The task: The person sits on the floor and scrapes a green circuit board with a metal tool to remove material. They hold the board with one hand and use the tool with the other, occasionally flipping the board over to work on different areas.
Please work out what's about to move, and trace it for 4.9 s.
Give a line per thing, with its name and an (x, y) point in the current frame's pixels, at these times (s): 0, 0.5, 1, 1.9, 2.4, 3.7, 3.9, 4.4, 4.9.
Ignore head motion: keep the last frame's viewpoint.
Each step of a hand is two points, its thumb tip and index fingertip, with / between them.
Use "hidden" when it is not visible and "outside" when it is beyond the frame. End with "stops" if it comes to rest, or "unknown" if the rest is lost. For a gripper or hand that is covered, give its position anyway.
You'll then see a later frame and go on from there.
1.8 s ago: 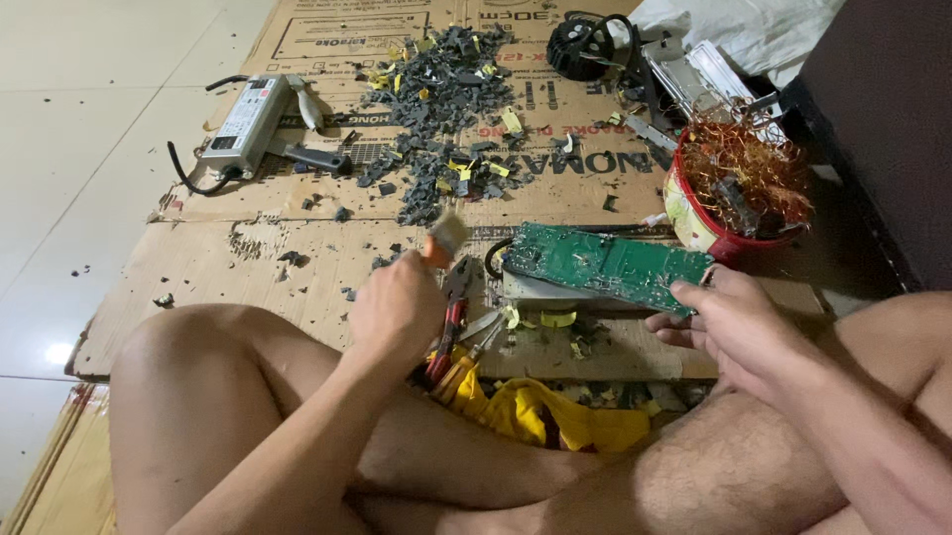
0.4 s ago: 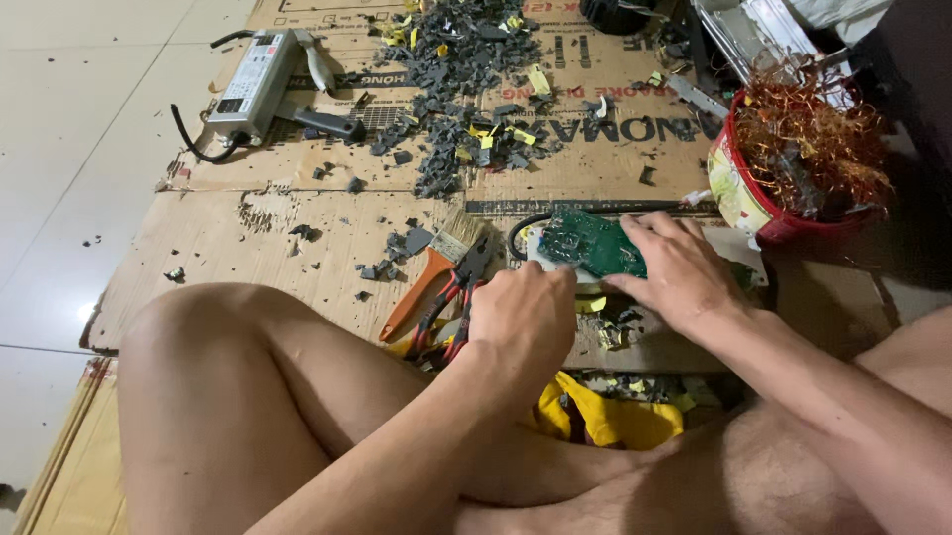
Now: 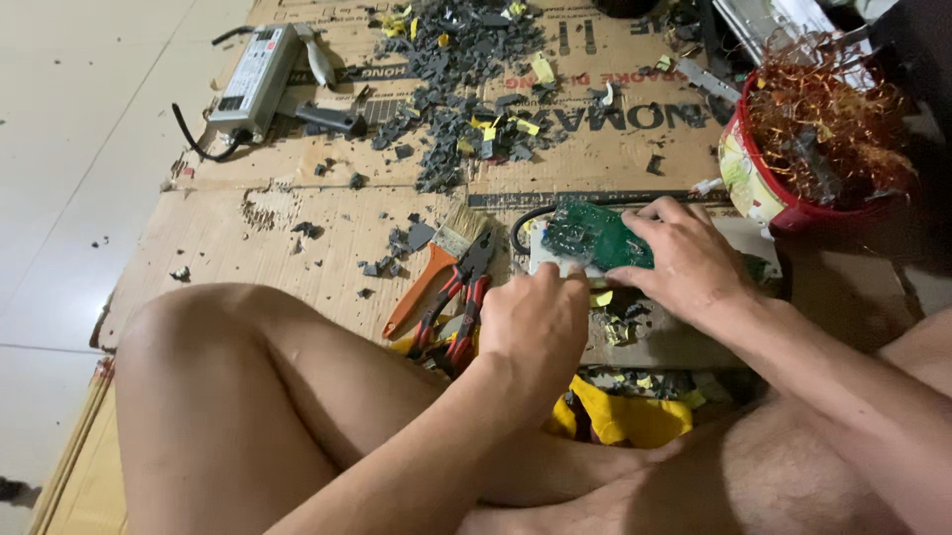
orange-handled screwdriver: (580, 269) (592, 266) (590, 269) (557, 229) (576, 245) (560, 212) (559, 209) (569, 209) (547, 204)
left hand: (568, 302)/(571, 293) (573, 304)/(573, 301) (576, 295)/(572, 290) (581, 266)/(577, 276) (587, 299)/(571, 286) (556, 236)/(568, 226) (557, 228)/(570, 222) (576, 253)/(582, 238) (536, 232)/(543, 226)
right hand: (616, 274)/(626, 218) (621, 276)/(623, 221) (619, 271)/(625, 218) (626, 258)/(626, 228) (620, 269)/(624, 224) (610, 273)/(629, 225) (607, 276)/(629, 226) (620, 273)/(627, 226) (609, 274)/(626, 222)

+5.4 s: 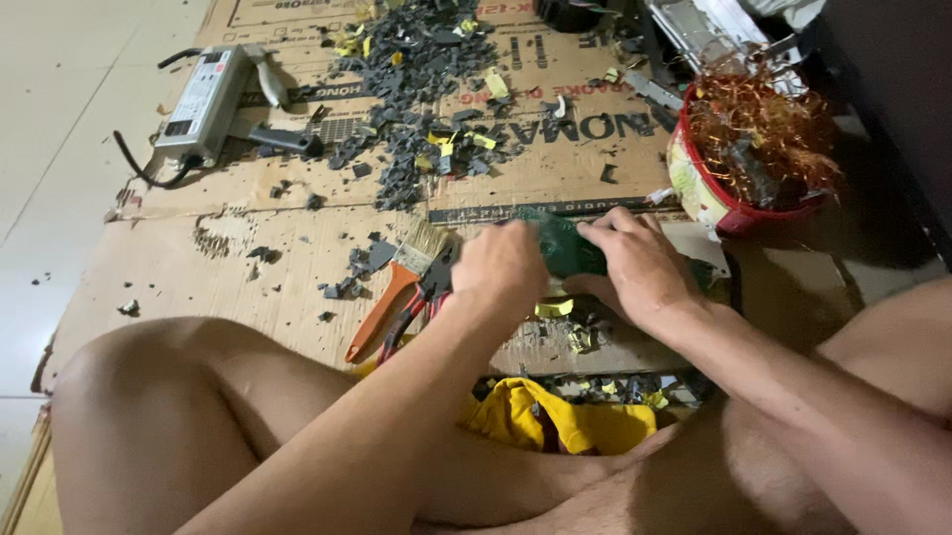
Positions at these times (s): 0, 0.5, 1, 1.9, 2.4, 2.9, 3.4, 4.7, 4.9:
green circuit board with gray coating: (610, 251) (598, 252) (577, 240) (599, 259) (597, 257) (596, 262) (602, 260) (558, 268) (557, 268)
orange-handled paintbrush: (400, 281) (400, 281) (400, 281) (400, 281) (400, 281) (381, 277) (379, 267) stops
orange-handled screwdriver: (519, 223) (454, 253) (392, 281) (396, 298) (401, 296) (372, 306) (364, 295) stops
yellow-handled knife: hidden (440, 338) (440, 338) (440, 338) (440, 338) (440, 338) (442, 329) (427, 369) (437, 361)
red and black pliers: (424, 300) (424, 300) (424, 300) (424, 300) (424, 300) (405, 303) (382, 321) stops
left hand: (535, 270)/(534, 269) (455, 268)/(463, 267) (400, 299)/(396, 283) (442, 338)/(434, 326) (445, 348)/(433, 318) (452, 344)/(451, 314) (432, 342)/(434, 310) (510, 325)/(497, 342) (496, 322)/(492, 333)
right hand: (565, 283)/(576, 230) (573, 284)/(583, 231) (542, 263)/(568, 209) (561, 303)/(563, 261) (578, 285)/(587, 234) (556, 290)/(583, 232) (550, 290)/(585, 234) (592, 317)/(605, 253) (591, 316)/(606, 255)

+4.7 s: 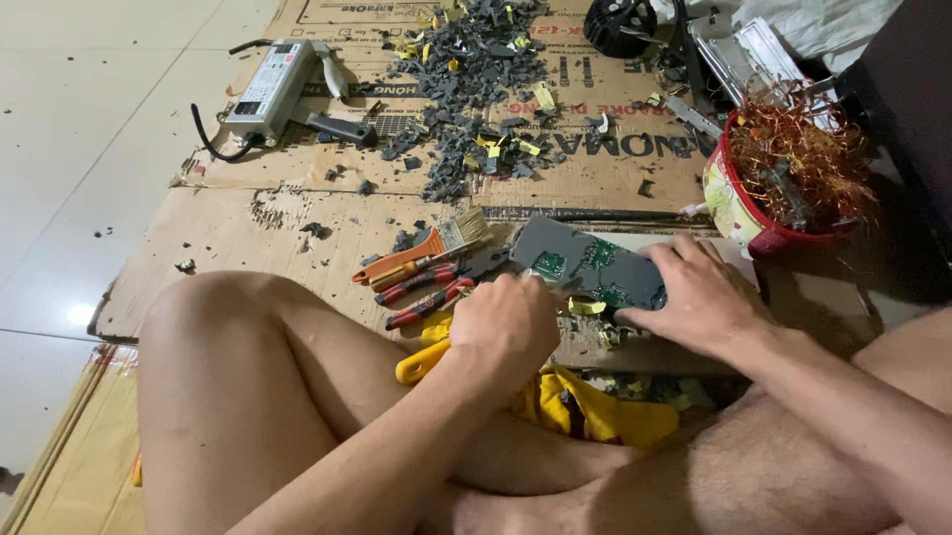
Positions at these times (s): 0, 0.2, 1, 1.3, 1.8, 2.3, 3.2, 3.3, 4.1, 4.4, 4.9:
yellow-handled knife: (479, 334) (487, 331) (543, 310) (489, 319) (507, 304) (517, 307) (495, 298) (473, 271) (436, 291) stops
left hand: (550, 310)/(534, 327) (536, 308)/(528, 320) (605, 307)/(582, 329) (542, 309)/(536, 316) (554, 301)/(542, 315) (573, 303)/(553, 321) (543, 285)/(527, 301) (513, 274)/(508, 255) (465, 307)/(454, 279) (486, 333)/(480, 325) (456, 304)/(453, 285)
right hand: (624, 315)/(641, 258) (624, 313)/(641, 259) (634, 313)/(636, 260) (632, 312)/(637, 257) (628, 313)/(638, 259) (626, 315)/(643, 260) (600, 308)/(626, 240) (624, 294)/(595, 258) (600, 300)/(597, 271) stops

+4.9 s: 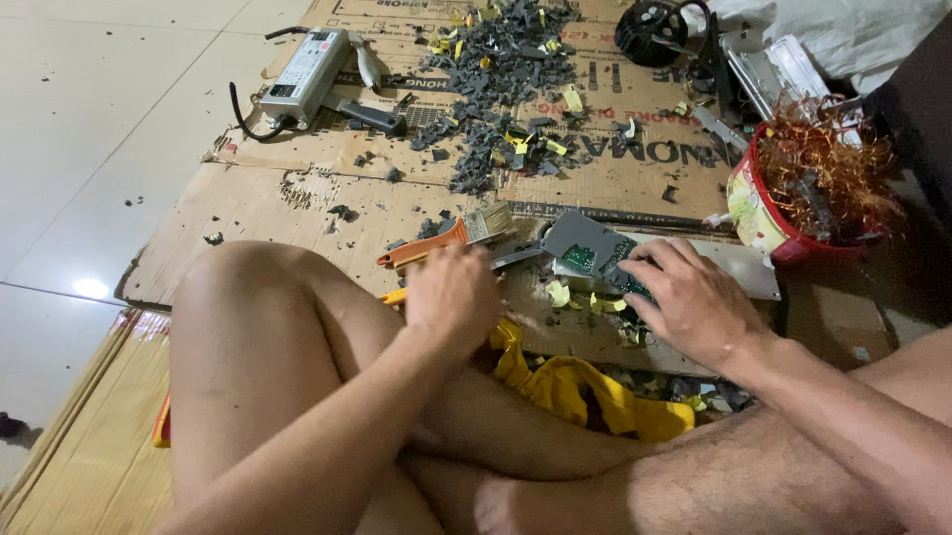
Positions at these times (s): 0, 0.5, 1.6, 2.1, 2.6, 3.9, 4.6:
green circuit board with gray coating: (610, 256) (621, 260) (638, 251) (632, 252) (634, 250) (643, 252) (631, 261)
orange-handled screwdriver: hidden hidden (652, 274) (650, 277) (646, 275) (680, 271) (654, 252)
left hand: (480, 291)/(478, 272) (437, 276)/(436, 252) (635, 317)/(620, 315) (631, 320)/(629, 307) (637, 315)/(633, 296) (668, 338)/(658, 326) (642, 295)/(642, 316)
right hand: (628, 298)/(626, 267) (632, 306)/(659, 253) (686, 303)/(690, 259) (678, 306)/(683, 268) (684, 303)/(688, 264) (738, 305)/(713, 291) (745, 287)/(687, 266)

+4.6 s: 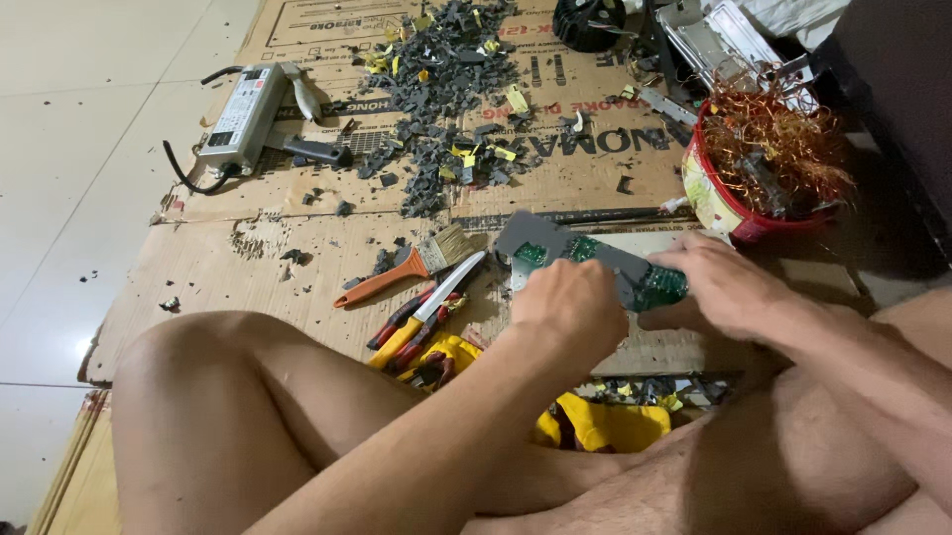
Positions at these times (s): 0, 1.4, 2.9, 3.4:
orange-handled screwdriver: (595, 266) (619, 256) (614, 238) (622, 268)
left hand: (591, 310)/(594, 332) (627, 286)/(618, 297) (618, 294)/(603, 302) (629, 297)/(633, 295)
right hand: (708, 275)/(649, 260) (675, 260)/(655, 262) (646, 237)/(658, 244) (667, 266)/(661, 249)

